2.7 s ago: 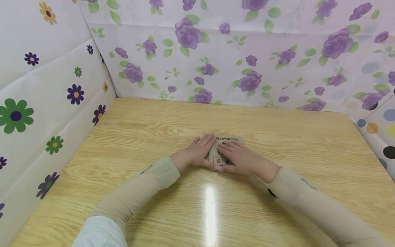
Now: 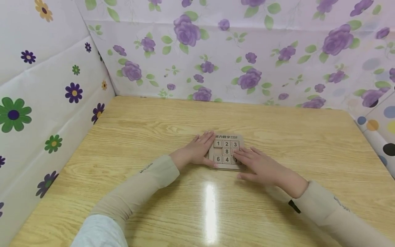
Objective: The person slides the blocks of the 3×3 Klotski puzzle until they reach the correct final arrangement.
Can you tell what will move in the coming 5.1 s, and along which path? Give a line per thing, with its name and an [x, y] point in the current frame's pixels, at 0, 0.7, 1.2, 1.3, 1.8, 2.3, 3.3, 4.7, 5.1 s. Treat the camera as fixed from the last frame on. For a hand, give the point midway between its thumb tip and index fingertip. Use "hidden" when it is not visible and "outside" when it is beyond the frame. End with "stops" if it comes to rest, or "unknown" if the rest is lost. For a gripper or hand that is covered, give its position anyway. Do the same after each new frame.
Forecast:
wooden number 4 tile: [227, 160] hidden hidden hidden hidden [226, 160] [218, 159] stops
wooden number 6 tile: [218, 159] [218, 159] [218, 159] [218, 157] [218, 151] [218, 151] [218, 151] [226, 151] [227, 151]
right hand: [232, 163] [226, 168] [220, 172] unknown

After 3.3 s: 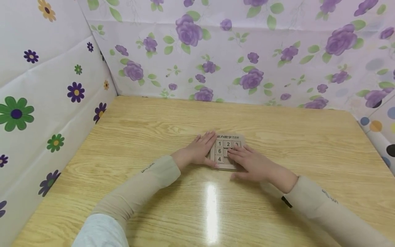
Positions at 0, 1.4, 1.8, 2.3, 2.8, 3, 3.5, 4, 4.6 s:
wooden number 4 tile: [219, 159] [219, 159] [219, 159] [220, 153] stops
wooden number 6 tile: [220, 151] [228, 151] [229, 151] [229, 151] [229, 151] [229, 151] [229, 151] [228, 155] [228, 160]
wooden number 8 tile: [228, 152] [228, 160] [228, 160] [228, 160] [228, 160] [228, 159] [219, 158] stops
right hand: [226, 163] [224, 163] [222, 168] [219, 164] [226, 166] [229, 170] [220, 169] unknown

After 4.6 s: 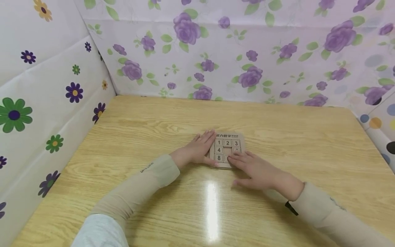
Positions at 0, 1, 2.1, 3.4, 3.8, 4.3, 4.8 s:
wooden number 6 tile: [228, 158] [228, 158] [228, 153] stops
wooden number 7 tile: hidden [237, 159] hidden [228, 157] stops
right hand: [228, 168] [235, 164] [227, 163] [228, 168] [232, 161] [233, 165] [229, 167]

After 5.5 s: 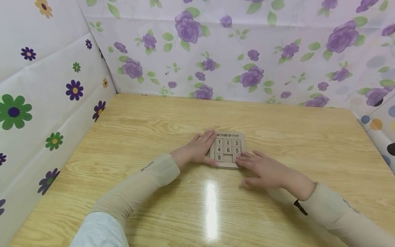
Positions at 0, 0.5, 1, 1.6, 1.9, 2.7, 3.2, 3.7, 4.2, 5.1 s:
wooden number 5 tile: [237, 150] [237, 150] [237, 150] [235, 150] [229, 150] [236, 150] stops
wooden number 6 tile: [228, 150] [228, 152] [228, 158] [228, 158] [228, 158] [228, 158] [228, 158] [228, 150] stops
wooden number 8 tile: [219, 157] [219, 157] [219, 157] [219, 157] [219, 157] [219, 157] [219, 157] [219, 157] [219, 157] [228, 158]
right hand: [235, 168] [226, 162] [230, 167] [230, 162] [226, 162] [233, 162] [230, 169] [227, 163] [220, 170] [223, 157]

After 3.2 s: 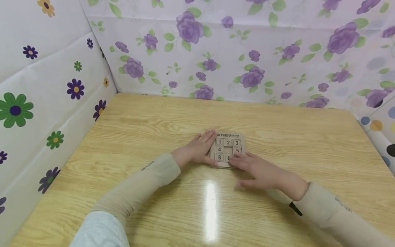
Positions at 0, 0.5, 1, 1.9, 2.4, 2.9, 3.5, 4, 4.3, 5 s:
wooden number 4 tile: [220, 150] [220, 150] [220, 150] [219, 150] [219, 158] stops
wooden number 6 tile: [228, 158] [228, 150] [228, 150] [228, 150] [228, 150] [228, 150] [220, 149] stops
wooden number 8 tile: [220, 157] [220, 157] [220, 157] [228, 158] [228, 158] [228, 158] [228, 158] [228, 158] [228, 158] [228, 150]
right hand: [230, 169] [227, 163] [220, 170] [224, 157] [224, 166] [231, 159] [223, 159] [230, 164] [231, 166] [227, 159]

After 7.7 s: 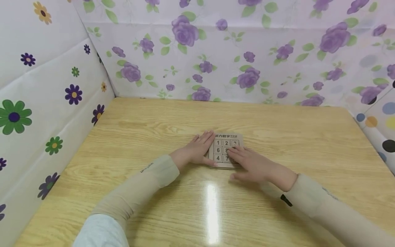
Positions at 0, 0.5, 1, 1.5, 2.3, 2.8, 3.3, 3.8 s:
wooden number 4 tile: [218, 158] [218, 158] [218, 158] [218, 158] [217, 158] [217, 154] [217, 150] [217, 150]
wooden number 6 tile: [218, 150] [218, 150] [218, 150] [218, 150] [226, 150] stops
right hand: [226, 162] [226, 160] [224, 160] [216, 160] [219, 169] unknown

